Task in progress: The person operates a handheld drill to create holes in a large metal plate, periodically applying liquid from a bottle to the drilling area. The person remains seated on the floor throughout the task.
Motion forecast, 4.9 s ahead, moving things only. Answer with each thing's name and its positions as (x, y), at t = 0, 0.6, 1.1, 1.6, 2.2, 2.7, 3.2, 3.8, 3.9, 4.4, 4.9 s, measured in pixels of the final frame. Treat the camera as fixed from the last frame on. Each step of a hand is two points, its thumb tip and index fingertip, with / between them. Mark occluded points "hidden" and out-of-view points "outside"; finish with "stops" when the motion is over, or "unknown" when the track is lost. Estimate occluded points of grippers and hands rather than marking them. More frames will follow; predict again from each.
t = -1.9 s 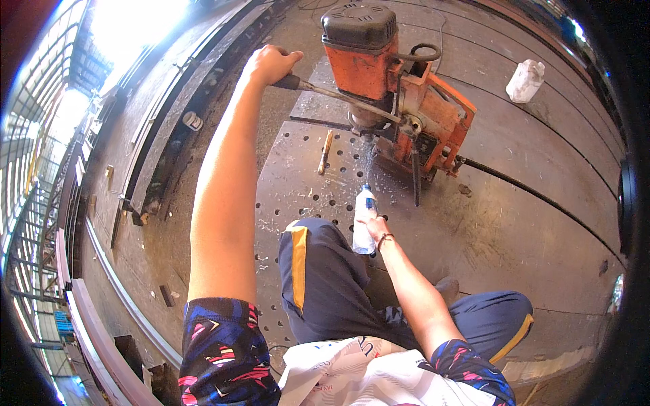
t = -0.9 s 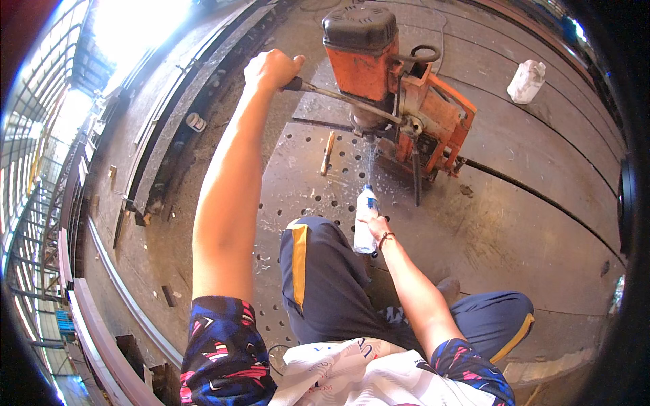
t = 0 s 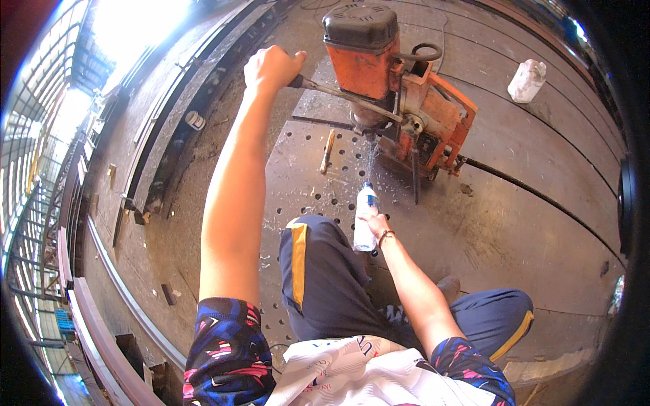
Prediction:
drill feed lever with black grip: (338, 94) (338, 98) (339, 98) (337, 98) (336, 99) (325, 100) (340, 99) stops

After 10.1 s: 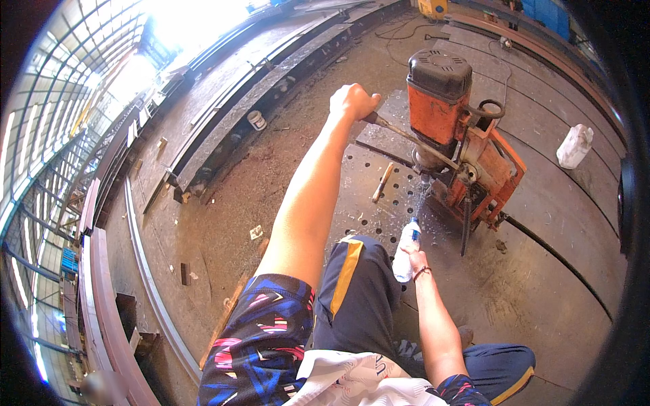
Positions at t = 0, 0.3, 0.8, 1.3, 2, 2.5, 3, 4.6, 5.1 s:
clear plastic water bottle: (407, 250) (405, 250) (408, 250) (407, 250) (413, 249) (418, 240) (416, 235) (422, 232) (422, 236)
drill feed lever with black grip: (408, 136) (405, 136) (410, 136) (408, 137) (415, 134) (424, 129) (413, 130) (415, 126) (415, 131)
left hand: (379, 98)/(364, 105) (375, 97)/(361, 105) (379, 97)/(365, 105) (378, 99)/(364, 107) (386, 94)/(370, 100) (388, 92)/(373, 93) (378, 96)/(365, 98) (274, 61)/(268, 66) (387, 106)/(370, 104)
right hand: (403, 247)/(403, 249) (400, 247)/(402, 250) (403, 247)/(403, 249) (402, 246)/(402, 249) (408, 247)/(408, 248) (410, 242)/(409, 241) (407, 239)/(407, 242) (409, 239)/(409, 241) (413, 237)/(411, 238)

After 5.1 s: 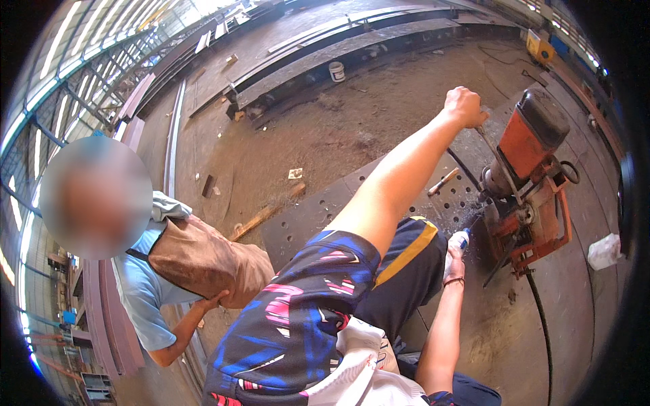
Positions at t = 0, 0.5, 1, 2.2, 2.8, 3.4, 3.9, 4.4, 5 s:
clear plastic water bottle: (456, 249) (447, 249) (447, 255) (450, 242) (452, 242) (468, 237) (453, 243) (464, 230) (451, 231)
drill feed lever with black grip: (495, 153) (483, 144) (490, 153) (485, 150) (490, 151) (510, 143) (494, 142) (504, 121) (495, 130)
left hand: (488, 119)/(472, 109) (414, 9)/outside (487, 118)/(466, 110) (484, 126)/(471, 107) (485, 126)/(473, 106) (508, 154)/(496, 116) (480, 137)/(472, 104) (483, 121)/(472, 76) (485, 112)/(478, 79)
right hand: (449, 246)/(445, 246) (445, 245)/(440, 247) (445, 248)/(441, 249) (447, 244)/(443, 243) (447, 243)/(443, 241) (468, 220)/(458, 222) (464, 226)/(454, 227) (472, 212)/(462, 213) (464, 221)/(458, 218)

